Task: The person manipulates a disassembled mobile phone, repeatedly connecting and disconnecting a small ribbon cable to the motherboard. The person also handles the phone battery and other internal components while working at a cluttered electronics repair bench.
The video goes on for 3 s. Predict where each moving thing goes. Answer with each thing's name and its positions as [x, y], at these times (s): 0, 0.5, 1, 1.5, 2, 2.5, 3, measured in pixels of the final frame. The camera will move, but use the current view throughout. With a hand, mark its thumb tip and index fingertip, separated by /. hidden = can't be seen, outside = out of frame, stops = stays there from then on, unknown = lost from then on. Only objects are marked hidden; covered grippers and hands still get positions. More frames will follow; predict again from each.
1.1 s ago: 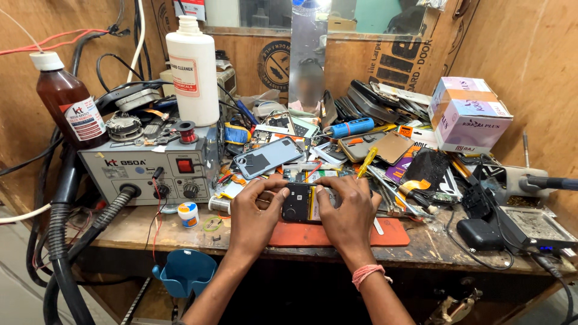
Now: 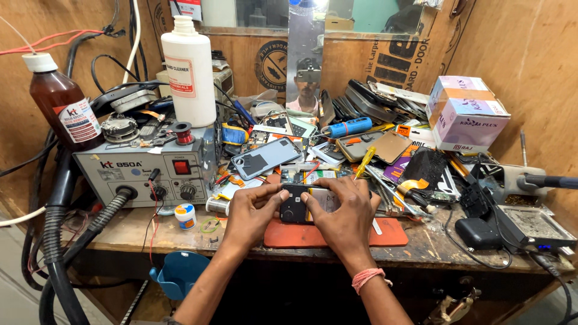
left hand: [285, 194]/[286, 188] [286, 190]/[290, 185] [295, 193]/[299, 185] [296, 194]/[298, 184] [282, 190]/[286, 182] [283, 185]/[287, 181] [292, 195]/[294, 185]
right hand: [302, 198]/[316, 186] [302, 199]/[317, 186] [303, 199]/[316, 185] [303, 198]/[315, 184] [306, 229]/[309, 178] [321, 224]/[323, 183] [308, 222]/[324, 176]

